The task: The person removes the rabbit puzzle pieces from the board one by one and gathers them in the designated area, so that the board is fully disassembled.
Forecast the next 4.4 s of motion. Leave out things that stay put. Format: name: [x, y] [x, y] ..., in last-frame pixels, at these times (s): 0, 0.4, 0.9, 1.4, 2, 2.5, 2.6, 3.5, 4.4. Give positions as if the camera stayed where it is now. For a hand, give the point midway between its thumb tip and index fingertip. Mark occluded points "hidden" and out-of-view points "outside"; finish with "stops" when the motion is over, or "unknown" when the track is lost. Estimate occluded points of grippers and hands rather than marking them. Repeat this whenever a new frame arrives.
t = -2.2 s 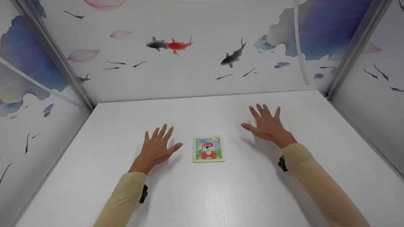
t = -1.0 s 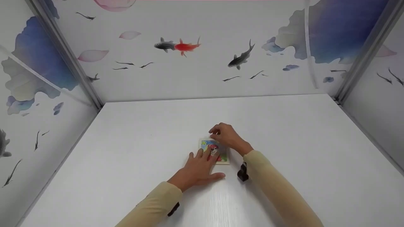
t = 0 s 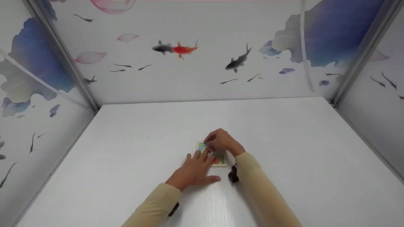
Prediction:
green and blue corner puzzle piece: [202, 146] [202, 146] [202, 145] [203, 144] [222, 130] [235, 142] [234, 142] hidden hidden
right hand: [210, 144] [209, 143] [206, 142] [208, 141] [224, 128] [236, 138] [237, 138] [222, 138] [210, 144]

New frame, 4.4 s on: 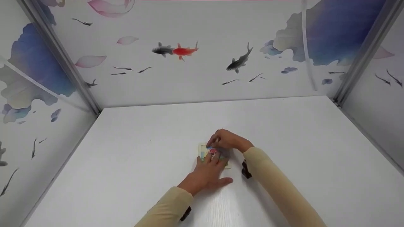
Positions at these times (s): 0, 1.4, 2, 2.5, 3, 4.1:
blue puzzle piece with red tab: [212, 149] [217, 142] [243, 133] [248, 140] [247, 142] hidden
right hand: [213, 146] [219, 139] [245, 131] [249, 140] [247, 141] [222, 148]

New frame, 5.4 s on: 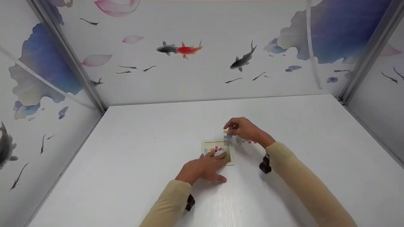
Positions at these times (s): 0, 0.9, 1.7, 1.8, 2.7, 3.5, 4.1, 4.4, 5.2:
yellow sun corner puzzle piece: [228, 136] [264, 139] stops
blue puzzle piece with rabbit ear: [208, 151] [208, 151] [208, 151] [208, 151] [208, 151] [208, 151] [208, 151] [208, 150] [213, 133]
right hand: [229, 132] [265, 136] [253, 133] [249, 133] [215, 145] [213, 149] [213, 149] [213, 149] [219, 131]

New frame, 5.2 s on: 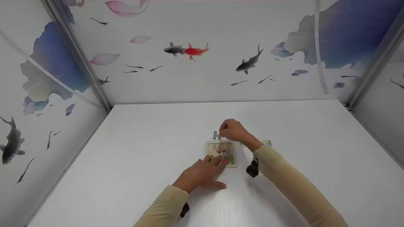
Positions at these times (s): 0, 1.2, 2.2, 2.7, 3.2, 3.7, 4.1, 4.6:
blue puzzle piece with rabbit ear: [217, 135] [244, 151] hidden hidden hidden hidden [244, 151] [244, 151]
rabbit face puzzle piece: [221, 152] [221, 152] [221, 152] [221, 153] [221, 153] [222, 152] [229, 148] [255, 151]
right hand: [223, 133] [249, 148] [227, 147] [223, 148] [224, 148] [224, 146] [234, 141] [258, 144]

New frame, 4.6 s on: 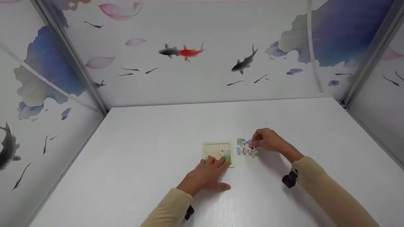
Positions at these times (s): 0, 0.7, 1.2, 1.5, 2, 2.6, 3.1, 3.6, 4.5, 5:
pale blue and white puzzle piece: [226, 153] [226, 153] [226, 153] [225, 153] [225, 153] [231, 145] [263, 149] [263, 151] [263, 149] hidden
right hand: [254, 143] [254, 149] [234, 148] [230, 151] [229, 152] [236, 142] [266, 148] [266, 152] [267, 150] [235, 141]

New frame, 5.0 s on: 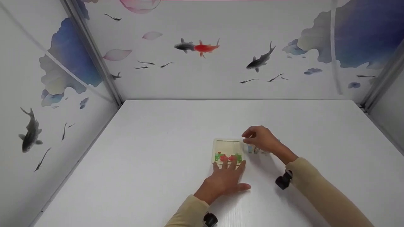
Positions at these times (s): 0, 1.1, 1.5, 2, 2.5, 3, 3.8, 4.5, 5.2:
green corner puzzle piece with orange tab: [218, 157] [218, 157] [219, 156] [218, 156] [221, 145] [248, 152] [252, 161] stops
right hand: [246, 140] [224, 151] [224, 151] [222, 150] [227, 140] [251, 146] [256, 163] [256, 160] [254, 152]

